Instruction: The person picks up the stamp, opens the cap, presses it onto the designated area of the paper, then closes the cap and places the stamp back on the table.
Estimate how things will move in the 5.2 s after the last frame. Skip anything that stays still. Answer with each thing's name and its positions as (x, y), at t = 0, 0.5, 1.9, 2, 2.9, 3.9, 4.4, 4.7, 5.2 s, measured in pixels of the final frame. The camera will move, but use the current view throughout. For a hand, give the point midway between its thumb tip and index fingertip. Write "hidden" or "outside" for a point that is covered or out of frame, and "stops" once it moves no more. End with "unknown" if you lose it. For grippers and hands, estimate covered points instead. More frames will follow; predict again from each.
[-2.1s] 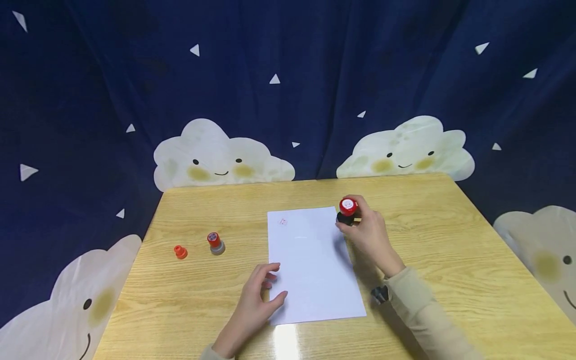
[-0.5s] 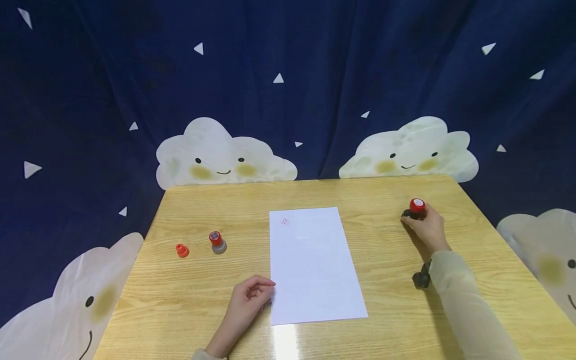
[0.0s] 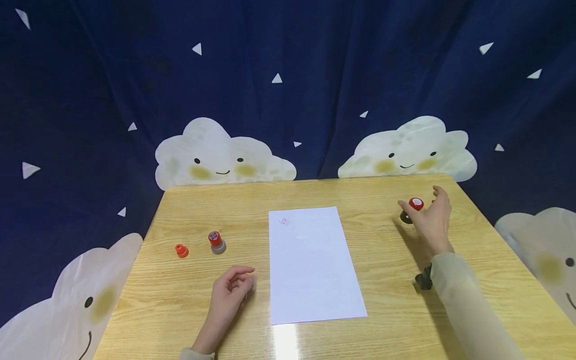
red stamp with gray base: (216, 241) (216, 241) (216, 240) (215, 241) (214, 244) (251, 263) (269, 283) (273, 284) (274, 280)
round gray stamp cap: (219, 250) (219, 250) hidden hidden hidden (248, 274) (264, 294) (267, 295) (268, 291)
left hand: (256, 275) (235, 268) (222, 248) (222, 248) (222, 248) (255, 269) (272, 289) stops
right hand: (420, 192) (359, 176) (214, 238) (213, 240) (214, 240) (249, 260) (269, 280) stops

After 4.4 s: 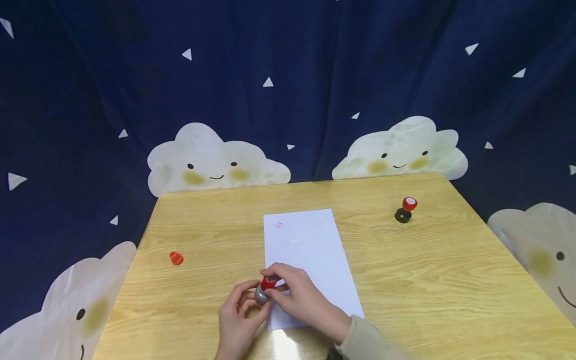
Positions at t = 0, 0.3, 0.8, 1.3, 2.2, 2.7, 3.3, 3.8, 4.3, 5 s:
red stamp with gray base: (265, 287) (269, 288) (270, 284) (270, 283) (290, 246) (299, 207) (298, 218) stops
round gray stamp cap: (260, 298) (263, 299) (265, 295) (264, 294) (265, 297) (270, 298) stops
left hand: (269, 293) (271, 292) (272, 291) (270, 290) (268, 297) (275, 298) stops
right hand: (265, 284) (270, 284) (270, 283) (270, 281) (290, 244) (300, 205) (299, 214) (296, 209) (299, 217) (300, 218)

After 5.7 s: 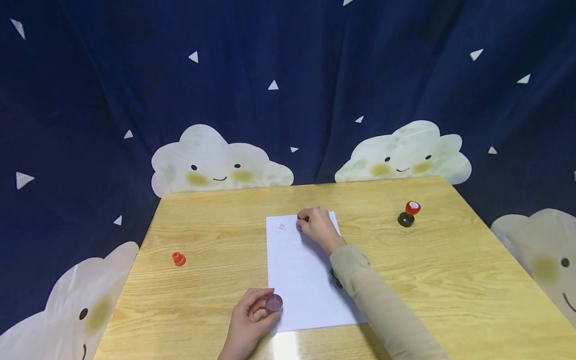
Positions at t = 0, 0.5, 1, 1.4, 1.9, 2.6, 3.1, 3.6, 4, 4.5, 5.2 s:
red stamp with gray base: (301, 221) (301, 221) (302, 220) (308, 206) (306, 219) (283, 276) (281, 278) (280, 281) (281, 280) (281, 279) (287, 277)
round gray stamp cap: (274, 303) (272, 303) (274, 303) (273, 299) (278, 293) (278, 290) (277, 292) (276, 292) (277, 291) (279, 290) (285, 289)
left hand: (279, 303) (279, 302) (279, 304) (278, 300) (281, 291) (283, 282) (283, 282) (283, 283) (281, 281) (281, 281) (284, 286)
right hand: (301, 221) (300, 220) (302, 220) (309, 204) (307, 217) (283, 274) (282, 279) (282, 281) (280, 280) (278, 278) (283, 277)

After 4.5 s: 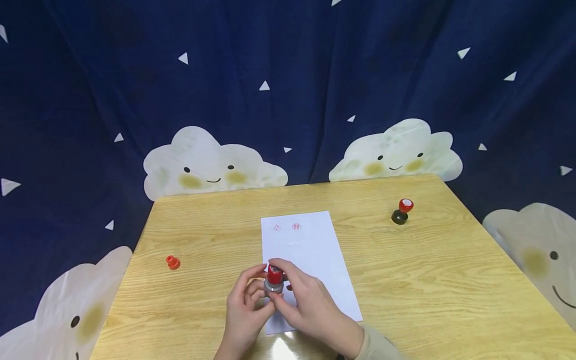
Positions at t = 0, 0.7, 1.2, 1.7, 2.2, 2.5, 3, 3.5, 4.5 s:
red stamp with gray base: (275, 279) (281, 277) (298, 254) (321, 229) (371, 212) (376, 214) stops
round gray stamp cap: (274, 290) (279, 289) (295, 264) (318, 238) (366, 218) (371, 222) stops
left hand: (276, 281) (279, 286) (282, 294) (284, 300) (273, 300) (258, 295) (225, 287) (202, 283) (174, 275)
right hand: (272, 278) (278, 277) (296, 254) (321, 228) (370, 207) (377, 211) (376, 212) (375, 201) (257, 212)

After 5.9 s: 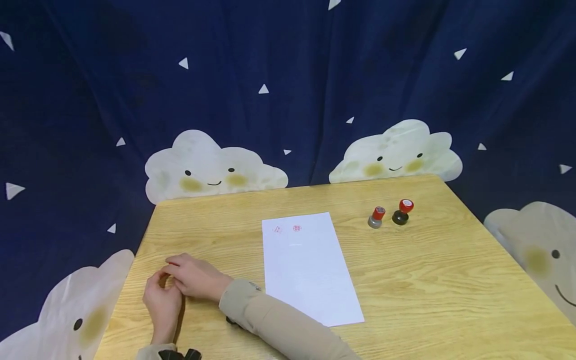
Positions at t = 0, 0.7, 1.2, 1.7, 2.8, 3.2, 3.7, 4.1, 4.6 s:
small red stamp: hidden hidden (175, 267) (189, 264) (268, 299) (276, 306) stops
left hand: (174, 274) (177, 270) (183, 267) (200, 265) (271, 305) (280, 313) stops
right hand: (171, 274) (175, 268) (179, 264) (195, 261) (266, 299) (274, 304) (277, 304) stops

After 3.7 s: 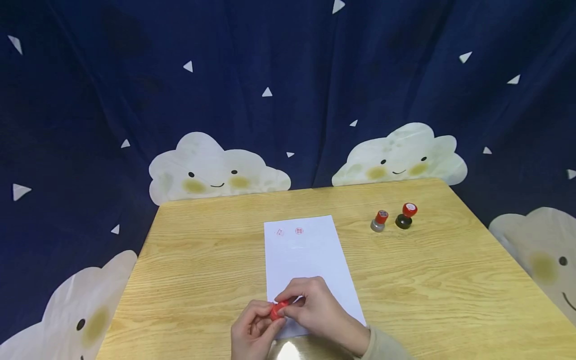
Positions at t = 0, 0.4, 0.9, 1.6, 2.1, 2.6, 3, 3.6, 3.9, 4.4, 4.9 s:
small red stamp: (280, 308) (280, 307) (281, 308) (278, 306) (286, 295) (316, 228) (321, 219) (316, 224) stops
right hand: (279, 308) (280, 307) (279, 310) (277, 307) (286, 294) (316, 228) (321, 218) (319, 224) stops

